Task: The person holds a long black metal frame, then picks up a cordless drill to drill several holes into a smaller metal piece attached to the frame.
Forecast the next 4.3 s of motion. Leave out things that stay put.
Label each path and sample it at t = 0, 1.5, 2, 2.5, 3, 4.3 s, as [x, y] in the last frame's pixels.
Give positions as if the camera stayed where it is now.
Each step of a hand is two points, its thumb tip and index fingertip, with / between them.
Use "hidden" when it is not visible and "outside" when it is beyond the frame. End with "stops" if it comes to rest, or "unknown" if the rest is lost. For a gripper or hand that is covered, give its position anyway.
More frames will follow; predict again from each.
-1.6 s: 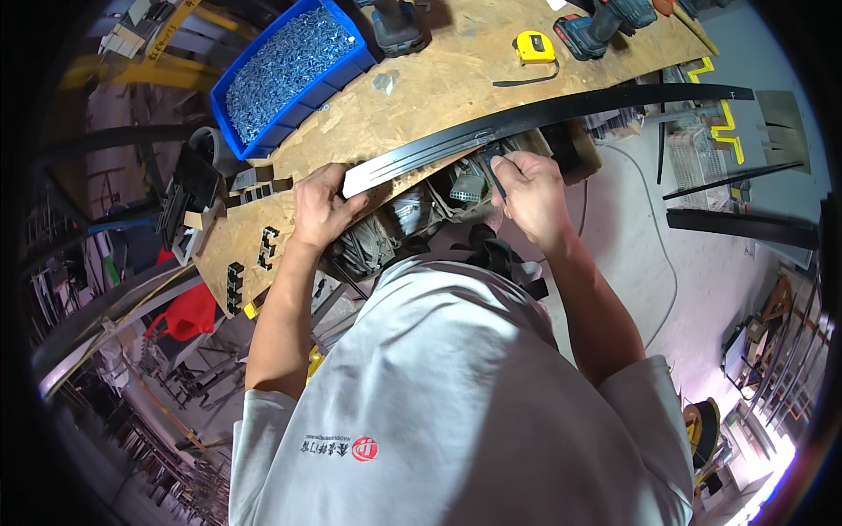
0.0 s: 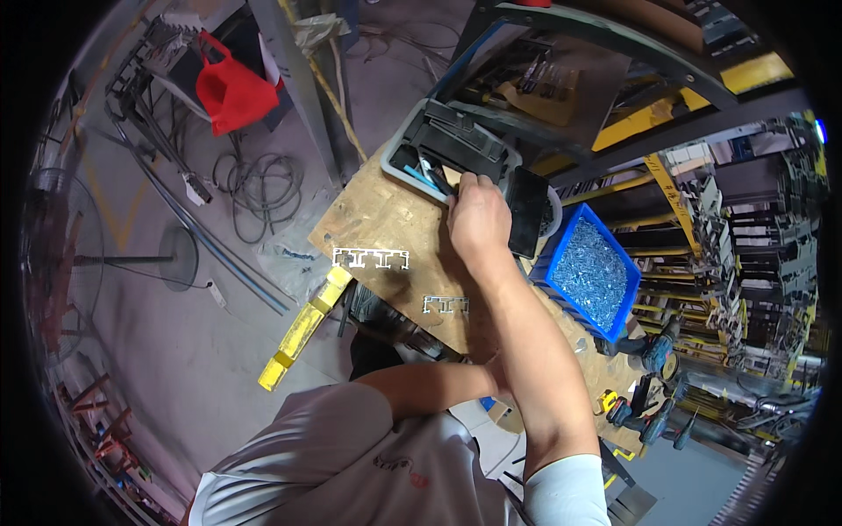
long black metal frame profile: hidden [594, 429] [574, 417] [580, 418] [581, 446] [720, 499]
left hand: [549, 386]/[557, 372] [536, 446]/[532, 447] [553, 413]/[555, 413] [559, 409]/[562, 412] [587, 461]/[591, 451] outside/[716, 511]
right hand: [457, 198]/[465, 190] [535, 495]/[539, 490] [595, 464]/[617, 454] [602, 458]/[616, 448] [599, 460]/[588, 464] [642, 509]/[674, 483]

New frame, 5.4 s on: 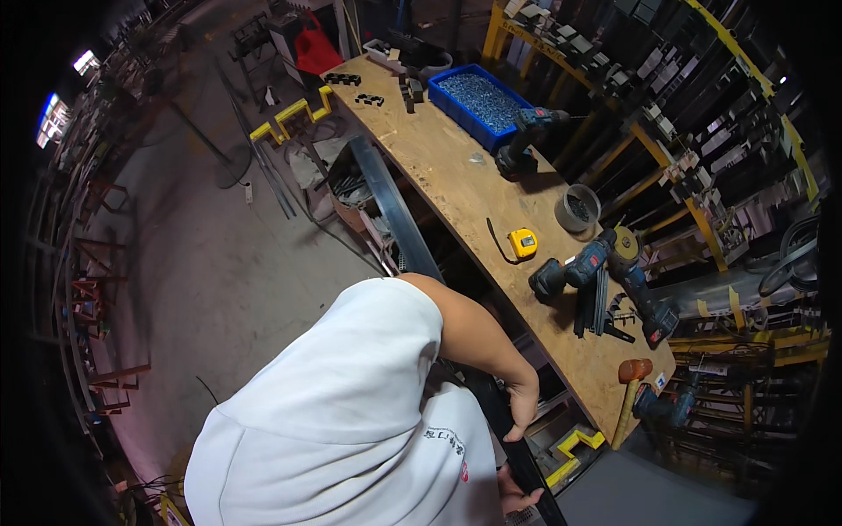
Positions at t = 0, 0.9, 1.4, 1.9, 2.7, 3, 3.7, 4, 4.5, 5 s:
long black metal frame profile: [426, 270] [467, 314] [505, 426] [494, 386] [461, 278] [459, 276] [443, 283] [438, 279] [439, 281] [457, 324]
left hand: [504, 442]/[501, 431] [504, 453]/[500, 441] [464, 350]/[492, 346] [442, 275]/[466, 274] [461, 306]/[469, 303] [467, 316]/[472, 315] [456, 322]/[458, 317] [450, 318]/[457, 316] [447, 324]/[458, 319] [460, 339]/[476, 329]
right hand: [540, 485]/[540, 466] [539, 468]/[532, 457] [516, 476]/[516, 463] [509, 424]/[507, 421] [523, 442]/[508, 420] [533, 438]/[524, 421] [536, 432]/[527, 415] [530, 436]/[522, 419] [524, 446]/[517, 429] [511, 456]/[509, 439]

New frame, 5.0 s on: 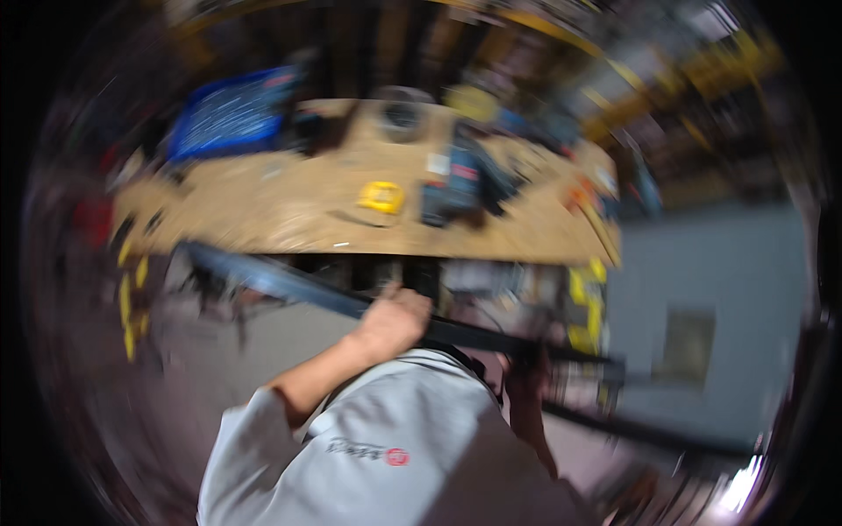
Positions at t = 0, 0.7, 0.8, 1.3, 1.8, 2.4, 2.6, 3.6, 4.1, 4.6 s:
long black metal frame profile: [401, 318] [354, 300] [349, 303] [349, 302] [360, 297] [371, 272] [368, 273] [539, 334] [548, 339] [508, 330]
left hand: [416, 328]/[419, 308] [177, 263]/[168, 257] [183, 252]/[178, 244] [182, 245]/[183, 241] [166, 224]/[167, 220] [194, 194]/[190, 192] [193, 185]/[184, 181] [521, 346]/[533, 309] [511, 346]/[510, 323] [507, 351]/[512, 327]
right hand: [544, 349]/[530, 339] [543, 343]/[524, 329] [547, 340]/[529, 324] [542, 345]/[527, 331] [547, 345]/[536, 328] [546, 332]/[531, 318] [545, 333]/[530, 318] [615, 372]/[620, 371] [610, 366]/[614, 362] [611, 366]/[613, 363]

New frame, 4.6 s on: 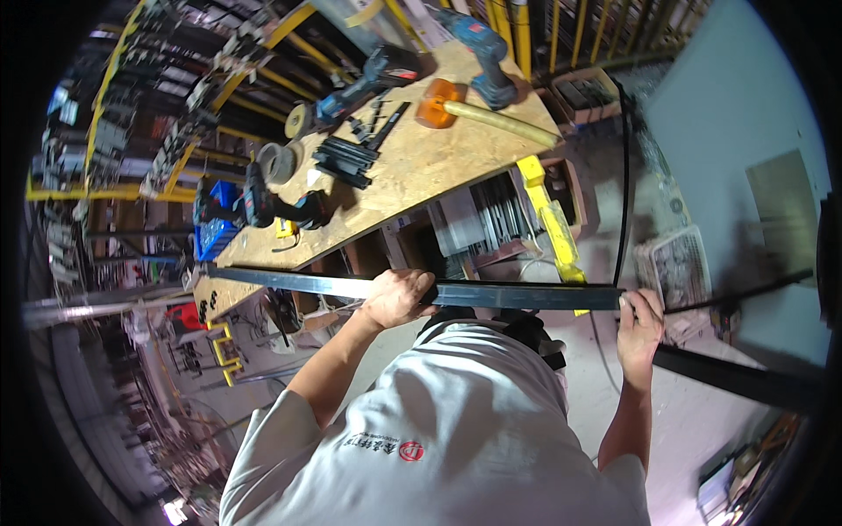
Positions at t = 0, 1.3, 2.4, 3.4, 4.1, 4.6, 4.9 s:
long black metal frame profile: [388, 291] [387, 276] [419, 261] [397, 269] [352, 251] [353, 242] [357, 249]
clear protective plastic film: hidden hidden hidden hidden [279, 288] [217, 312] [143, 370]
left hand: [431, 312]/[428, 283] [446, 308]/[434, 285] [410, 271]/[411, 245] [184, 281]/[188, 273] [285, 283]/[280, 286] [191, 297]/[198, 295] [125, 394]/[124, 385]
right hand: [627, 301]/[628, 297] [635, 296]/[638, 291] [327, 370]/[325, 348] [420, 300]/[426, 281] [354, 302]/[326, 256] [351, 283]/[340, 256] [349, 285]/[339, 256]

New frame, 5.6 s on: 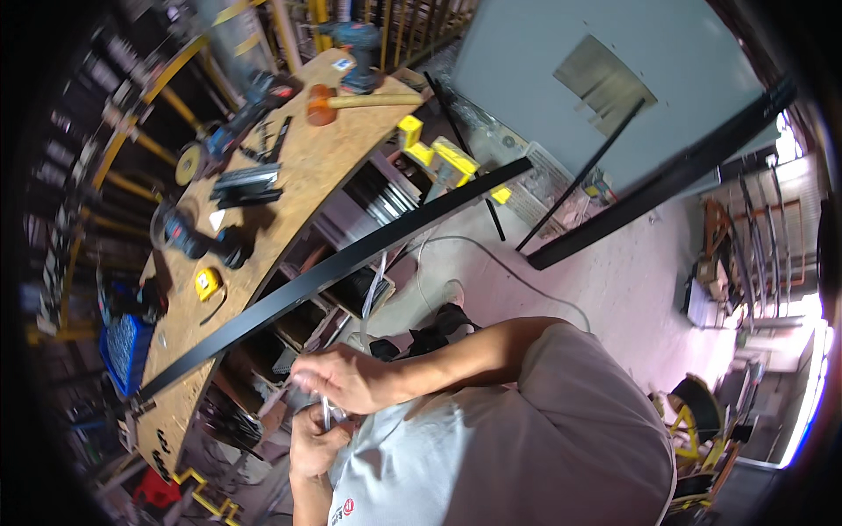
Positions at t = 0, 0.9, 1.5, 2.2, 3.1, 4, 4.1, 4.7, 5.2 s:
long black metal frame profile: [322, 275] [322, 275] [339, 304] [349, 312] [353, 297] [358, 298] [356, 307] [351, 326] [357, 319]
clear protective plastic film: [329, 413] [528, 202] [581, 137] hidden hidden hidden hidden hidden hidden
left hand: [349, 426]/[347, 412] [547, 200]/[553, 197] [508, 182]/[493, 164] [473, 219]/[461, 193] [478, 214]/[460, 200] [485, 198]/[461, 185] [479, 188]/[455, 179] [474, 183]/[445, 206] [467, 169]/[437, 191]
right hand: [302, 380]/[299, 375] [607, 243]/[603, 158] [573, 151]/[585, 137] [517, 185]/[515, 169] [517, 182]/[516, 168] [538, 174]/[536, 166] [533, 175]/[531, 172] [480, 194]/[482, 194] [465, 194]/[467, 194]

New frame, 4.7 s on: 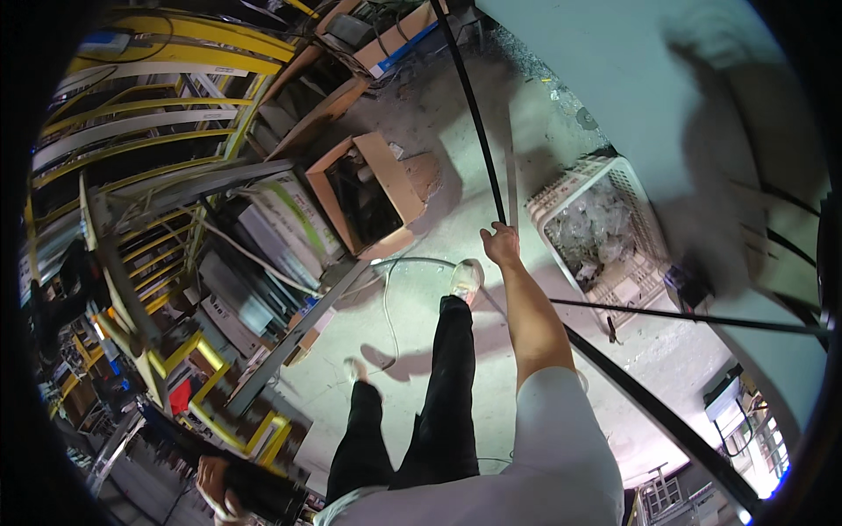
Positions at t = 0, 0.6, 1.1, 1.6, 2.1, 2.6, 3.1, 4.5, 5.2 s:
long black metal frame profile: [208, 463] [214, 456] [219, 450] [189, 408] [189, 408] [189, 408] [189, 408] [189, 408] [201, 417]
thin black metal strip: [475, 116] [477, 106] [480, 173] outside [209, 497] [213, 481] [166, 451] [175, 391] [185, 433]
left hand: [233, 487]/[229, 463] [221, 477]/[214, 454] [235, 488]/[223, 463] outside [154, 516]/[154, 516] outside [174, 505]/[169, 504] [181, 440]/[174, 429] [182, 435]/[167, 424]
right hand: [481, 232]/[493, 224] [480, 197]/[488, 192] [493, 289]/[500, 278] [463, 521]/[477, 515] outside/[416, 523] outside outside [225, 480]/[215, 477] [211, 469]/[202, 463]

